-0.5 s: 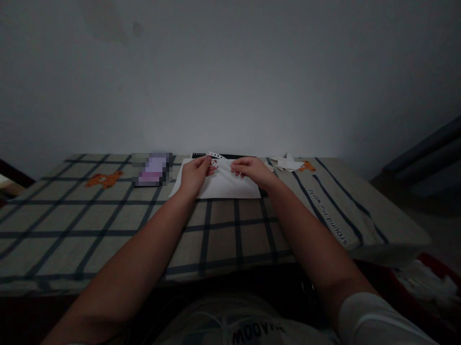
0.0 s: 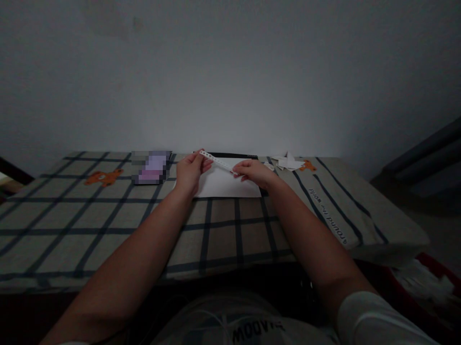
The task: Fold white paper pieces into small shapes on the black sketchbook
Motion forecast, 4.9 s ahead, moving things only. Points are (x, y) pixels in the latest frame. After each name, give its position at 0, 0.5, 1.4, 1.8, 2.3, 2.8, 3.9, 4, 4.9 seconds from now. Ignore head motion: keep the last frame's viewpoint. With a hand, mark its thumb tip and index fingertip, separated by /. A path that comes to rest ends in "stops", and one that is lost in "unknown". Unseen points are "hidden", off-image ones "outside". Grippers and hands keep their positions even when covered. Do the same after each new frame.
white perforated paper strip: (218, 162) (218, 162) (219, 163) (218, 163) (217, 163) (216, 163) (215, 165) (215, 165) (220, 173)
left hand: (203, 153)/(206, 151) (203, 153)/(206, 151) (204, 154)/(204, 154) (202, 154)/(202, 152) (201, 154)/(200, 147) (200, 154)/(196, 146) (201, 157)/(198, 154) (201, 158)/(198, 154) (218, 163)/(212, 150)
right hand: (232, 171)/(233, 172) (233, 170)/(235, 170) (235, 170)/(235, 169) (234, 171)/(235, 168) (235, 171)/(233, 167) (234, 171)/(232, 166) (233, 169)/(230, 169) (233, 169)/(229, 170) (227, 177)/(223, 178)

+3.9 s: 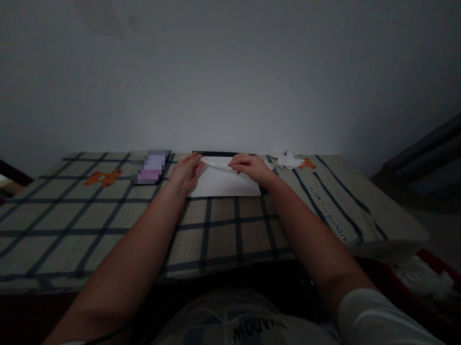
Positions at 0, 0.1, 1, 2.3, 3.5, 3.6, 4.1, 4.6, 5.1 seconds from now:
white perforated paper strip: (214, 164) (214, 164) (219, 172) (226, 175) (232, 169) (232, 169) (231, 169) (233, 164) (234, 169)
left hand: (200, 156)/(197, 153) (200, 157)/(196, 154) (216, 162)/(211, 149) (226, 171)/(223, 154) (230, 176)/(228, 179) (230, 177)/(228, 180) (231, 176)/(227, 179) (224, 171)/(229, 163) (229, 175)/(230, 175)
right hand: (231, 168)/(229, 168) (231, 168)/(228, 168) (226, 176)/(222, 177) (225, 169)/(225, 168) (233, 158)/(233, 158) (233, 159)/(233, 158) (233, 159)/(233, 160) (236, 155)/(238, 156) (233, 159)/(233, 160)

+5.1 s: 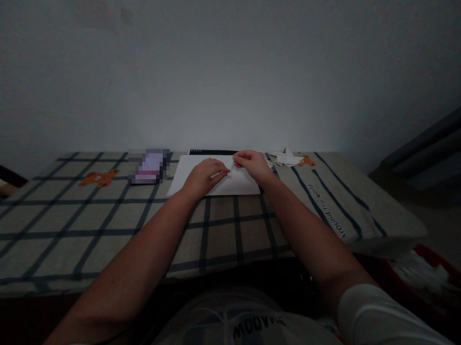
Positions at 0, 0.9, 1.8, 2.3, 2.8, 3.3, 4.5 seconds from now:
white perforated paper strip: (233, 168) (226, 166) (227, 166) (228, 168) (226, 170) (223, 169) (222, 166)
left hand: (228, 174)/(229, 174) (223, 167)/(224, 165) (226, 167)/(223, 166) (228, 167)/(225, 170) (224, 169)/(225, 173) (222, 168)/(223, 172) (226, 166)/(223, 168)
right hand: (232, 158)/(232, 159) (226, 165)/(225, 165) (228, 161)/(229, 161) (228, 161)/(229, 161) (227, 164)/(227, 165) (225, 168)/(225, 172) (224, 168)/(220, 168)

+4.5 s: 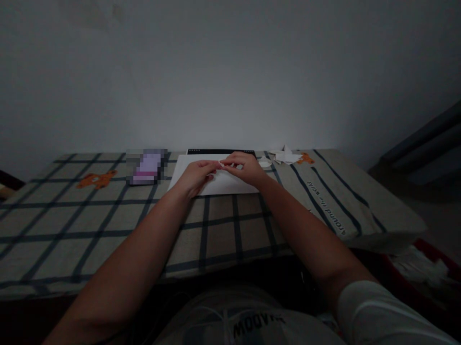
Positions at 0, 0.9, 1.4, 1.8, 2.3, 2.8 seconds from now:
white perforated paper strip: (220, 165) (224, 168) (222, 166) (238, 161) (269, 162) hidden
left hand: (224, 165)/(222, 167) (224, 168)/(222, 171) (222, 166)/(220, 170) (224, 166)/(223, 165) (225, 175)/(227, 175) (229, 196)/(231, 186)
right hand: (222, 167)/(218, 167) (224, 167)/(224, 170) (223, 167)/(225, 169) (237, 158)/(236, 160) (273, 163)/(271, 164) (254, 157)/(254, 158)

